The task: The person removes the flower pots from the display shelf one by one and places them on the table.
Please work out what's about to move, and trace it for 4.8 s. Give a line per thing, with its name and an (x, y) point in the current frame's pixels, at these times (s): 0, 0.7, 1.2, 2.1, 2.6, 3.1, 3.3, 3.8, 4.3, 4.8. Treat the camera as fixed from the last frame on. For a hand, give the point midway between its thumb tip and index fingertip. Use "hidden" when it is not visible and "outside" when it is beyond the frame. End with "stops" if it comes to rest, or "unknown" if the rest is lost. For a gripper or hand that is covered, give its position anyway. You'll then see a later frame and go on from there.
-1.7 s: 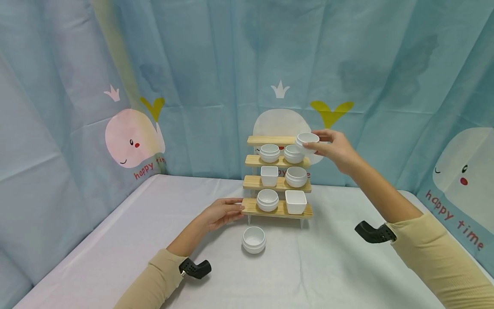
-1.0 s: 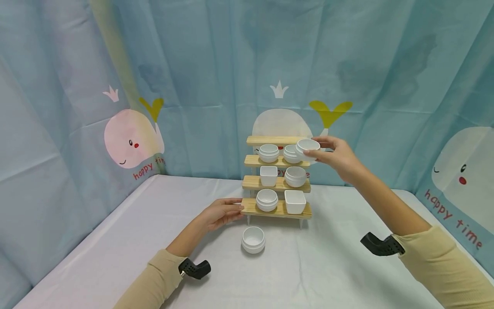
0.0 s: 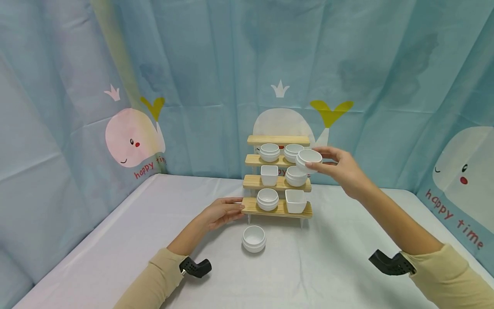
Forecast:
round white flower pot: (310, 161) (308, 174) (306, 184) (301, 201) (296, 208) (294, 212) (293, 214) (290, 220) (286, 229) (282, 236)
right hand: (305, 156) (304, 171) (302, 182) (297, 198) (292, 205) (290, 211) (289, 213) (285, 219) (281, 229) (278, 237)

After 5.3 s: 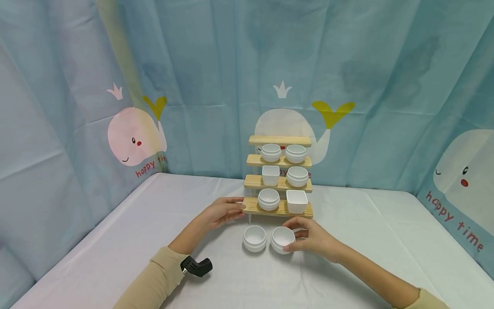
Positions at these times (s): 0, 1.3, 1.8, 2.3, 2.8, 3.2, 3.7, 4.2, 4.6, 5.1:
right hand: (279, 240) (278, 243) (279, 242) (283, 241) (286, 238) (289, 232) (292, 225) (295, 218) (296, 214) (296, 205)

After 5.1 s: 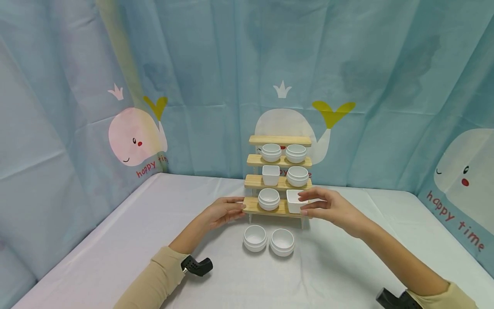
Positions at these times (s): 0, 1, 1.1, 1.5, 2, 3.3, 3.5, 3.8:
right hand: (296, 205) (291, 184) (291, 182) (289, 174) (285, 165) (274, 151) stops

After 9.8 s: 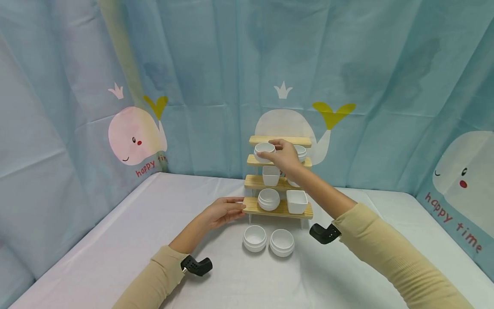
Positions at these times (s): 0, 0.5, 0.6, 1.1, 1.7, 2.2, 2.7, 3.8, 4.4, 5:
round white flower pot: (265, 153) (267, 153) (268, 154) (272, 157) (279, 160) (283, 166) (290, 172) (303, 189) (310, 202) (314, 216)
right hand: (259, 147) (262, 148) (263, 149) (267, 152) (274, 156) (278, 163) (285, 168) (298, 185) (306, 197) (309, 213)

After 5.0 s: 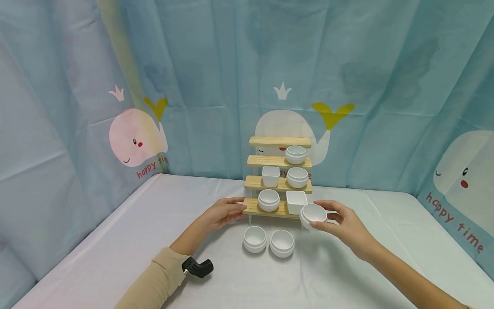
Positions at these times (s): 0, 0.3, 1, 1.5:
round white flower pot: (313, 216) (314, 222) (313, 234) (312, 240)
right hand: (308, 213) (309, 220) (309, 233) (307, 239)

